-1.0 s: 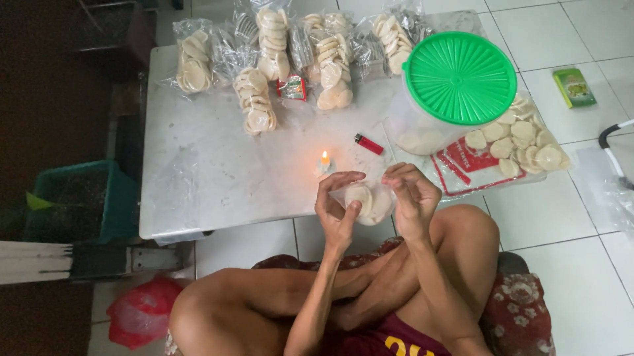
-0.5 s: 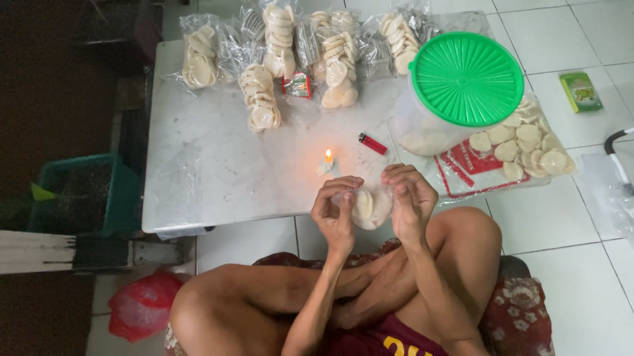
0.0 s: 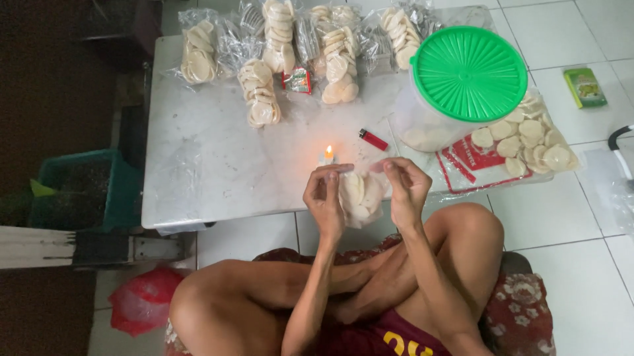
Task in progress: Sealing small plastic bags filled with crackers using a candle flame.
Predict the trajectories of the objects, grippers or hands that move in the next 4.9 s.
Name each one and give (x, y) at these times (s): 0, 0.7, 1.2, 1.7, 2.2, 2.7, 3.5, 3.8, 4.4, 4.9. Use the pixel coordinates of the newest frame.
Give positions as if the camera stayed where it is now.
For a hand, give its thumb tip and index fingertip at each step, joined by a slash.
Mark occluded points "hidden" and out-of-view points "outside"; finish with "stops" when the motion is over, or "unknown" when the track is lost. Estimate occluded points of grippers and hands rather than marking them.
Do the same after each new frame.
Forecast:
left hand: (333, 169)/(342, 173) (329, 164)/(334, 167) (319, 168)/(326, 175) (329, 171)/(333, 170) (331, 168)/(330, 168) (323, 165)/(329, 165) (333, 166)/(335, 168) (335, 168)/(338, 173) (332, 162)/(336, 168) (332, 163)/(336, 164)
right hand: (386, 161)/(380, 165) (377, 154)/(374, 156) (373, 154)/(370, 155) (370, 155)/(367, 159) (370, 153)/(366, 157) (371, 152)/(367, 155) (374, 153)/(370, 157) (375, 153)/(372, 155) (373, 147)/(370, 150) (374, 153)/(371, 155)

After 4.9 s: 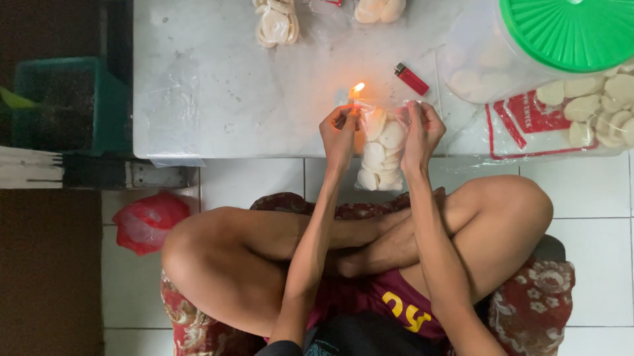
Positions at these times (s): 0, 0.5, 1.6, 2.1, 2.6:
left hand: (357, 110)/(361, 112) (359, 106)/(366, 110) (357, 102)/(362, 107) (357, 101)/(361, 107) (347, 99)/(353, 104)
right hand: (413, 103)/(408, 105) (416, 102)/(409, 103) (409, 91)/(405, 92) (409, 92)/(404, 92) (402, 86)/(396, 95)

